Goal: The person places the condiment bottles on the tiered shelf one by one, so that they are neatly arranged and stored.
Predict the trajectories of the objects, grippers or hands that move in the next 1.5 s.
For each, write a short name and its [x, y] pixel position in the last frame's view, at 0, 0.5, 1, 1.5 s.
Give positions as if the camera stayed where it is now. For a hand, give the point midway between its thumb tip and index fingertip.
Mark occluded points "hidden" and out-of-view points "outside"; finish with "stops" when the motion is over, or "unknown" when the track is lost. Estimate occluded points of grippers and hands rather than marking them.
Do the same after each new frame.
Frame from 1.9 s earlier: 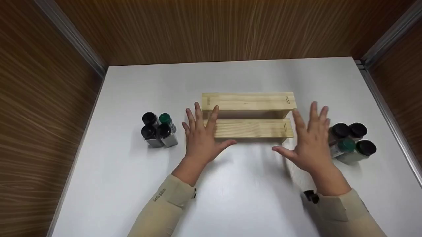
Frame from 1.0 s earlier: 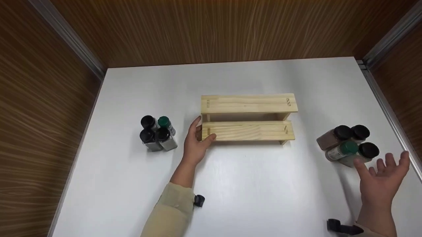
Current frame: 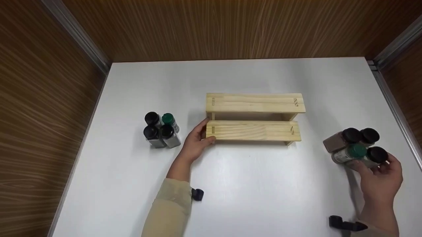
black-capped bottle of pale green spice: [369, 159] [377, 165] [400, 162] [389, 135]
right hand: [369, 154] [382, 159] [418, 154] [396, 129]

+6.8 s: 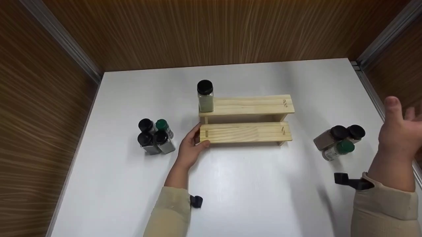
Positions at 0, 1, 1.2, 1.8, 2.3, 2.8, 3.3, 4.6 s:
black-capped bottle of tan spice: [351, 135] [351, 135] [351, 135] [353, 131] [354, 131] [355, 133] [363, 136] [361, 97]
right hand: [418, 93] [377, 123] [370, 125] [368, 125] [360, 126] [352, 132] [363, 134] [361, 91]

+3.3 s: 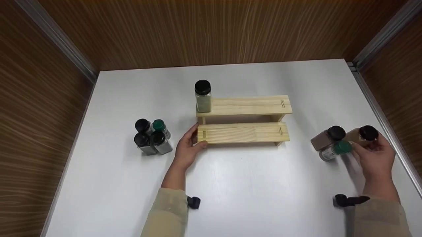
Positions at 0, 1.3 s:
black-capped bottle of tan spice: [360, 136] [358, 98]
right hand: [359, 134] [358, 92]

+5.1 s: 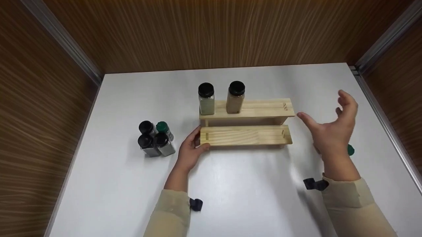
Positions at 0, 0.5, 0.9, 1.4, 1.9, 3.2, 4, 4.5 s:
small green-capped labeled bottle: [350, 151] [350, 151] [350, 151] [350, 151] [339, 154] [306, 128] [286, 99] [270, 94]
right hand: [322, 101] [364, 123] [356, 142] [345, 150] [339, 149] [307, 125] [291, 96] [273, 92]

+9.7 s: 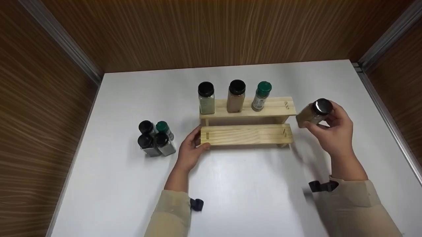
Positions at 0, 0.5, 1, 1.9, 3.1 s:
black-capped bottle of dark brown spice: [313, 113] [304, 100] [294, 97] [287, 95] [288, 95]
right hand: [315, 111] [308, 97] [296, 92] [289, 92] [313, 106]

